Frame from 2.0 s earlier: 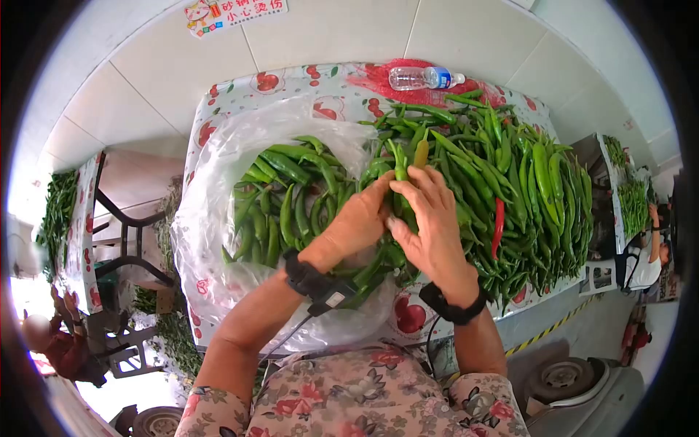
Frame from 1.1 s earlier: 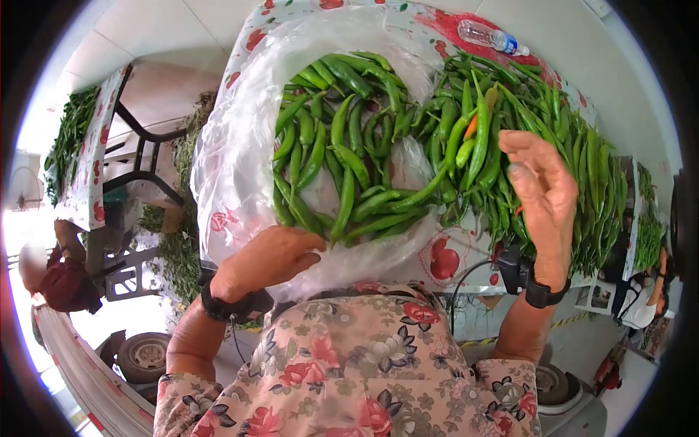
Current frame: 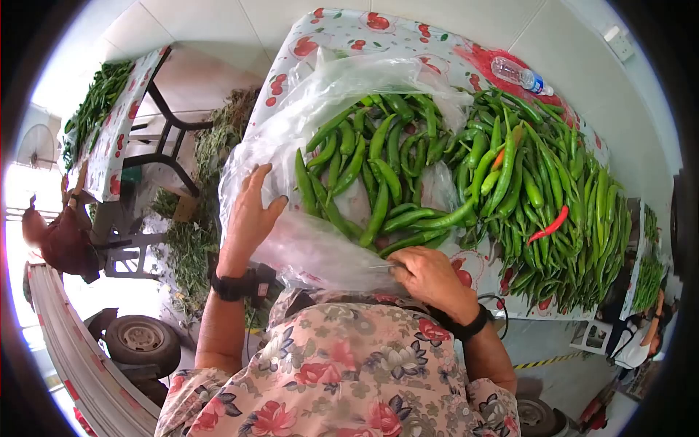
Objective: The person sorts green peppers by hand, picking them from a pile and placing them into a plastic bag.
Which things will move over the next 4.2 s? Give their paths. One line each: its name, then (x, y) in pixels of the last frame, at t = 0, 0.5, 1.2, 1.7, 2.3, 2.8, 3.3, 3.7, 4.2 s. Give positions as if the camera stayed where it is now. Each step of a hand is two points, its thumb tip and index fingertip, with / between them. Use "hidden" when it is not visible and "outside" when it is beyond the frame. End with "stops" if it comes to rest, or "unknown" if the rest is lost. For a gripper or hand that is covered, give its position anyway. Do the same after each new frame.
clear plastic bag: (339, 180) (347, 182) (349, 181) (351, 173) stops
bunch of green peppers: (417, 227) (417, 227) (405, 236) (405, 237) (400, 246) (428, 237) (520, 209) (591, 203) (583, 157)
plump light green pepper: hidden hidden hidden (326, 192) (348, 187) (344, 204) stops
left hand: (280, 198)/(267, 165) (308, 248)/(307, 235) (309, 203)/(303, 182) (316, 193)/(313, 175) (350, 220)/(339, 181) (344, 233)/(336, 211) stops
right hand: (393, 270)/(392, 257) (419, 270)/(415, 252) (419, 247)/(420, 208) (418, 262)/(419, 213) (411, 265)/(413, 226) (438, 260)/(449, 216) (512, 226)/(533, 194) (582, 209)/(600, 195) (577, 176)/(602, 162)

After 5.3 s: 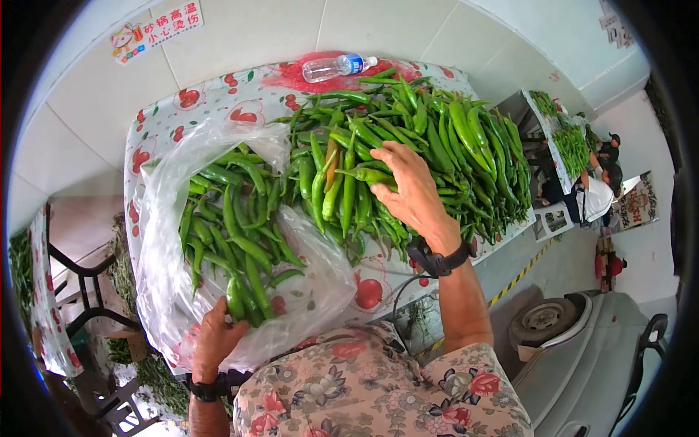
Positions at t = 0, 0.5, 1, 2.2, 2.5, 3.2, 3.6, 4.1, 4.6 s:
bunch of long green peppers: (253, 291) (253, 291) (252, 275) (269, 291) (268, 270) (381, 195) (425, 131) (408, 143) (408, 143)
plump light green pepper: (235, 298) (202, 300) (201, 263) (253, 290) (252, 280) (247, 254) (271, 272) (248, 255) (253, 241)
left hand: (242, 323)/(233, 303) (217, 320)/(209, 302) (220, 287)/(211, 274) (254, 316)/(246, 292) (255, 313)/(243, 277) (255, 284)/(254, 261) (270, 299)/(269, 285) (256, 280)/(254, 266) (263, 268)/(259, 254)
right hand: (378, 186)/(376, 154) (306, 256)/(297, 237) (270, 288)/(263, 272) (266, 320)/(252, 293) (261, 317)/(252, 286) (363, 209)/(357, 184) (420, 142)/(440, 111) (403, 167)/(406, 145) (283, 284)/(273, 240)

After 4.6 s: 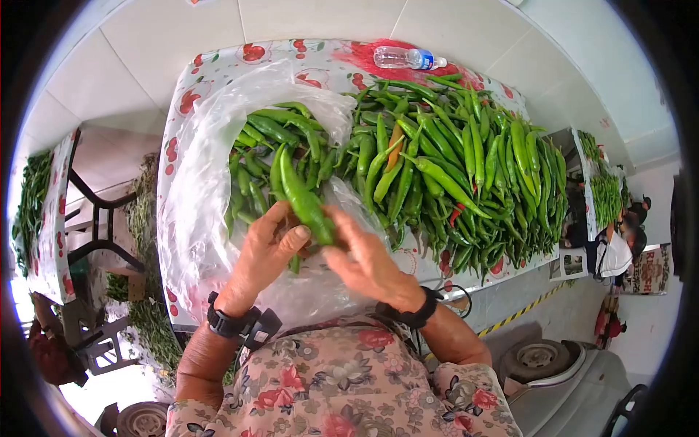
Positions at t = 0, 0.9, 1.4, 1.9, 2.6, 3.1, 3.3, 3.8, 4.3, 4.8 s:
handful of green peppers: hidden (271, 219) (271, 219) (271, 219) (271, 219) (269, 225) (266, 229) (273, 236) (297, 247) (331, 210)
left hand: (311, 231)/(307, 217) (248, 236)/(250, 221) (248, 240)/(240, 221) (255, 239)/(252, 217) (252, 262)/(251, 245) (244, 240)/(250, 234) (248, 243)/(252, 233) (264, 260)/(265, 257) (259, 253)/(264, 248) (256, 251)/(258, 255)
right hand: (325, 253)/(326, 206) (423, 186)/(421, 166) (317, 220)/(321, 187) (301, 213)/(315, 187) (298, 229)/(303, 202) (285, 235)/(295, 203) (275, 233)/(281, 195) (280, 261)/(279, 214) (307, 281)/(297, 226) (336, 254)/(336, 189)

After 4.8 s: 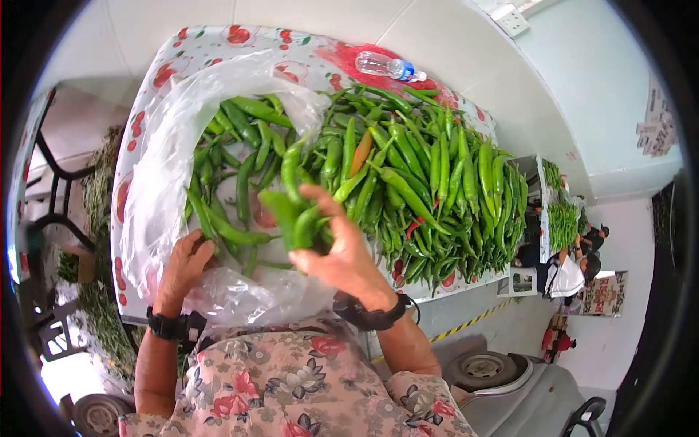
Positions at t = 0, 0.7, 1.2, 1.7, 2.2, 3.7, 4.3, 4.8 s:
clear plastic bag: (224, 191) (224, 191) (224, 191) (224, 191) (224, 191) (212, 216) (216, 202) (216, 202)
handful of green peppers: (295, 210) (425, 154) (416, 168) stops
slender light green pepper: hidden (249, 259) (249, 259) (249, 259) (257, 241) (269, 256) (283, 273) hidden
large curved green pepper: (232, 232) (232, 232) (232, 232) (232, 232) (232, 232) (232, 232) (224, 230) (256, 255)
left hand: (211, 244)/(212, 249) (209, 241)/(212, 245) (210, 240)/(212, 245) (213, 249)/(216, 245) (265, 282)/(268, 262) (217, 313)/(217, 311) (224, 269)/(229, 244) (221, 257)/(229, 239)
right hand: (296, 256)/(303, 189) (422, 177)/(440, 144) (421, 183)/(449, 146) (444, 185)/(452, 168) (267, 267)/(266, 244) (283, 267)/(279, 254) (257, 240)/(256, 225) (279, 277)/(283, 260)

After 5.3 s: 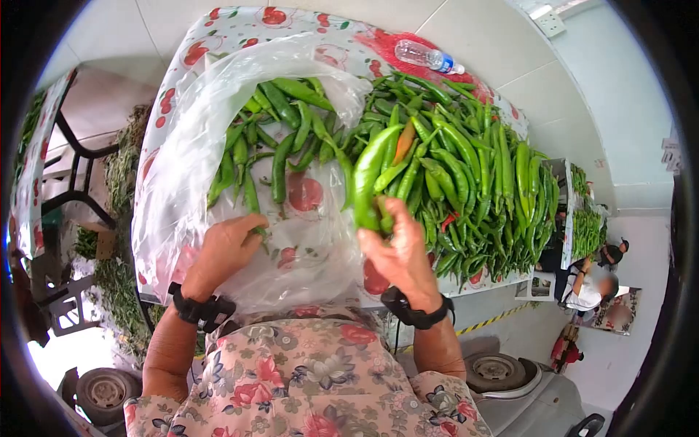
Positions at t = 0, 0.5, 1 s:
large curved green pepper: (368, 175) (497, 150) (493, 140)
right hand: (362, 229)/(372, 204) (495, 175)/(509, 159) (480, 184)/(486, 164)

